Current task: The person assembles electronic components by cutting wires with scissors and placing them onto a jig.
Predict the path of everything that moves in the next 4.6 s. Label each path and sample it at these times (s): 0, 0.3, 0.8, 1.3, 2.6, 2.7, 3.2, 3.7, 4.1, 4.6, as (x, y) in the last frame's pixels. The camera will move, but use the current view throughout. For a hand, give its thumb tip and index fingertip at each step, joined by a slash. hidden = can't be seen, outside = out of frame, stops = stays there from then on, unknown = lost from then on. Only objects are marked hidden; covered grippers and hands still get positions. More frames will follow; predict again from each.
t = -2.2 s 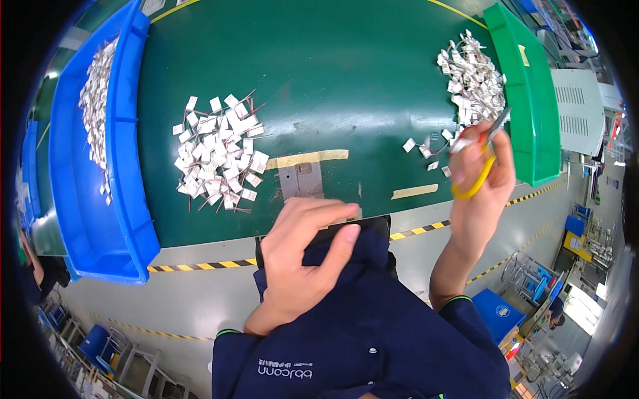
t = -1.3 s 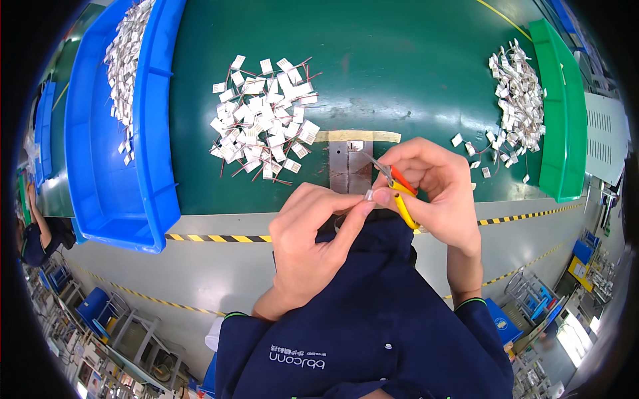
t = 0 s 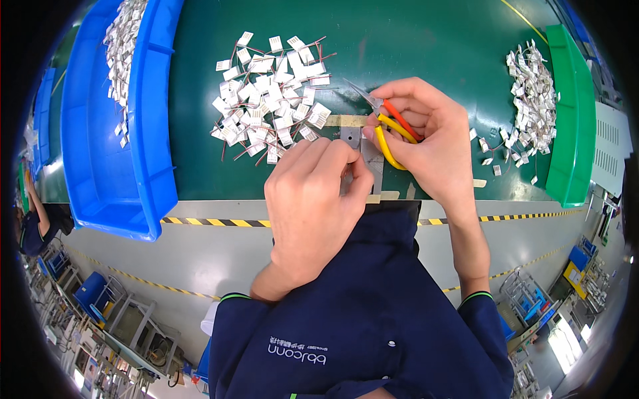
scissors with yellow and orange handles: (387, 122) (386, 123) (408, 143) (420, 174) (423, 159) (407, 169) (416, 180) (410, 191) (423, 180) (418, 190)
small white battery with wires: hidden hidden (368, 133) (368, 133) (378, 181) (379, 174) (388, 194) (380, 208) (385, 180) (381, 183)
left hand: (352, 164)/(346, 168) (353, 182)/(345, 185) (350, 188)/(342, 192) (353, 185)/(345, 191) (371, 192)/(367, 184) (372, 188)/(368, 179) (372, 202)/(370, 193) (362, 196)/(360, 193) (372, 194)/(370, 171) (363, 186)/(362, 173)
right hand: (376, 130)/(380, 99) (376, 130)/(376, 100) (391, 158)/(398, 126) (415, 175)/(403, 170) (403, 178)/(402, 140) (389, 189)/(391, 144) (392, 199)/(396, 155) (387, 211)/(387, 171) (388, 188)/(404, 145) (379, 196)/(403, 154)

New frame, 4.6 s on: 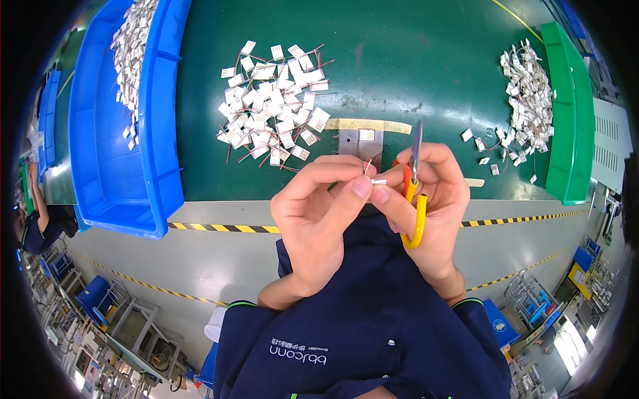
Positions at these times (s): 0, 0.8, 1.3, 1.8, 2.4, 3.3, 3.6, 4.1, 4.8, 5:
scissors with yellow and orange handles: (414, 188) (405, 204) (435, 213) (432, 215) (426, 214) (416, 182) (423, 184) (417, 193) (409, 203) (416, 182)
small white battery with wires: (378, 182) (374, 196) (370, 225) (367, 229) (366, 227) (379, 190) (382, 188) (378, 192) (374, 205) hidden
left hand: (361, 184)/(360, 172) (359, 181)/(359, 177) (362, 202)/(358, 211) (370, 205)/(361, 208) (368, 205)/(359, 207) (367, 193)/(366, 173) (372, 202)/(369, 184) (368, 196)/(367, 183) (366, 197)/(365, 188) (319, 160)/(307, 147)
right hand: (377, 194)/(399, 153) (370, 207)/(394, 168) (427, 212)/(410, 195) (420, 217)/(403, 200) (418, 215)/(404, 197) (383, 201)/(396, 156) (390, 199)/(407, 152) (383, 202)/(402, 156) (378, 211)/(391, 167) (392, 197)/(403, 153)

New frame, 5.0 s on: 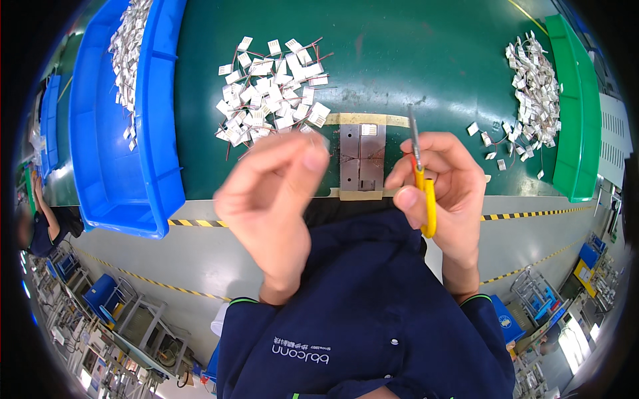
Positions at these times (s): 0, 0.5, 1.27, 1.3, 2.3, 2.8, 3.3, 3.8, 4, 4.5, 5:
scissors with yellow and orange handles: (420, 177) (442, 179) (438, 178) (437, 177) (431, 165) (424, 152) (416, 161) (432, 164) (432, 168) (423, 189) (430, 201)
small white battery with wires: (368, 130) (368, 130) (368, 130) (368, 130) (368, 131) (388, 149) (385, 174) (392, 164) (393, 169) (389, 187) (386, 208)
left hand: (318, 155)/(306, 142) (456, 377)/(517, 364) (359, 178)/(363, 160) (354, 160)/(358, 141) (336, 150)/(341, 144) (357, 170)/(358, 164) (369, 183)/(374, 169) (373, 175)/(373, 157) (375, 171)/(376, 157) (369, 177)/(371, 167) (376, 193)/(372, 189)
right hand: (395, 192)/(407, 147) (428, 178)/(427, 151) (424, 174)/(421, 154) (423, 174)/(420, 154) (414, 163)/(417, 143) (394, 159)/(406, 129) (396, 174)/(392, 148) (397, 170)/(416, 133) (395, 177)/(416, 138) (384, 200)/(408, 157) (404, 220)/(409, 165)

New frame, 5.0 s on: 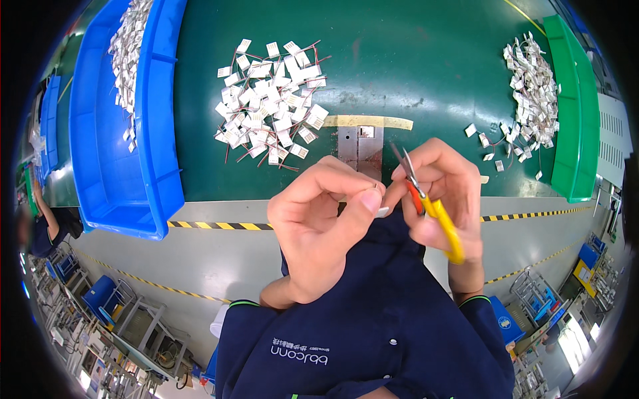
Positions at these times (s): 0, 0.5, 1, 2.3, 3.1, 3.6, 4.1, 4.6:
scissors with yellow and orange handles: (427, 204) (437, 221) (432, 218) (506, 156) (430, 158) (399, 137) (388, 119) (383, 113)
small white battery with wires: (382, 211) (379, 227) (375, 226) (505, 127) hidden hidden hidden hidden
small white battery with wires: hidden hidden hidden hidden (390, 180) (369, 145) (364, 133) (365, 133)
left hand: (372, 196)/(369, 192) (376, 206)/(370, 208) (374, 206)/(367, 207) (325, 162)/(311, 149) (373, 193)/(369, 183) (358, 164)/(353, 162) (348, 157)/(344, 155) (351, 158)/(344, 165)
right hand: (401, 223)/(406, 168) (427, 221)/(413, 208) (423, 223)/(411, 204) (496, 142)/(508, 123) (408, 169)/(412, 133) (378, 141)/(386, 111) (377, 128)/(382, 97) (375, 127)/(381, 87)

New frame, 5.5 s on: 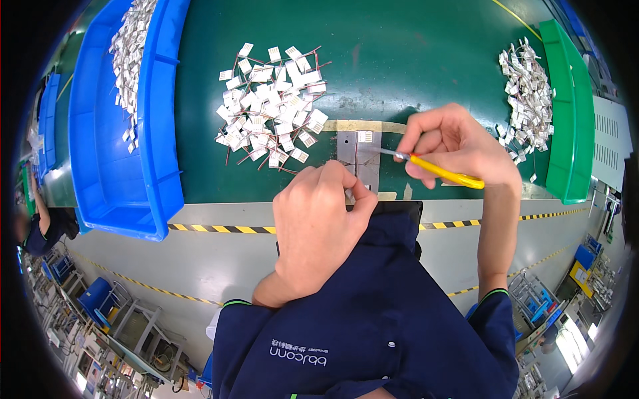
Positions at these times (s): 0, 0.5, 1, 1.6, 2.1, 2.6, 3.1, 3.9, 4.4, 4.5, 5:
scissors with yellow and orange handles: (424, 166) (416, 174) (409, 175) (394, 175) (401, 171) (391, 182) (397, 184) (396, 194) (391, 207) (390, 209) (418, 209)
small white battery with wires: (365, 137) (365, 136) (365, 135) (377, 187) (375, 188) (369, 204) (365, 195) (367, 186) (366, 198) (366, 199) (362, 219)
left hand: (353, 186)/(344, 190) (354, 186)/(344, 190) (353, 187)/(343, 191) (363, 182)/(358, 177) (367, 198)/(364, 187) (358, 188)/(358, 184) (350, 181)/(354, 165) (353, 187)/(349, 177) (346, 188)/(351, 186) (347, 188)/(352, 187) (357, 200)/(350, 204)
right hand: (419, 157)/(409, 151) (404, 172)/(396, 172) (402, 174)/(396, 173) (378, 192)/(380, 149) (384, 189)/(376, 150) (374, 201)/(366, 160) (376, 195)/(380, 155) (369, 194)/(390, 157) (365, 205)/(387, 172) (366, 207)/(387, 175) (401, 224)/(399, 187)

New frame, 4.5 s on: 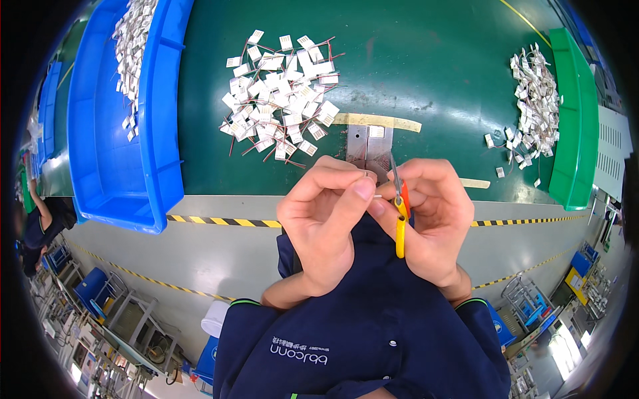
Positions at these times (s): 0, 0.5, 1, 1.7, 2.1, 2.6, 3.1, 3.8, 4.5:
scissors with yellow and orange handles: (400, 207) (430, 209) (426, 217) (424, 214) (431, 194) (423, 186) (430, 184) (419, 200) (445, 179)
small white battery with wires: (376, 197) (372, 217) (372, 226) (368, 225) (367, 220) (386, 196) (389, 184) hidden hidden
left hand: (357, 184)/(363, 183) (368, 196)/(361, 201) (374, 205)/(361, 208) (366, 204)/(353, 210) (363, 200)/(353, 208) (375, 190)/(376, 179) (377, 192)/(370, 179) (376, 193)/(373, 185) (346, 150)/(332, 124)
right hand: (375, 204)/(398, 172) (411, 224)/(411, 185) (416, 222)/(404, 201) (418, 221)/(403, 198) (421, 200)/(411, 173) (389, 206)/(401, 158) (392, 195)/(417, 151) (384, 213)/(401, 167) (422, 183)/(434, 152)

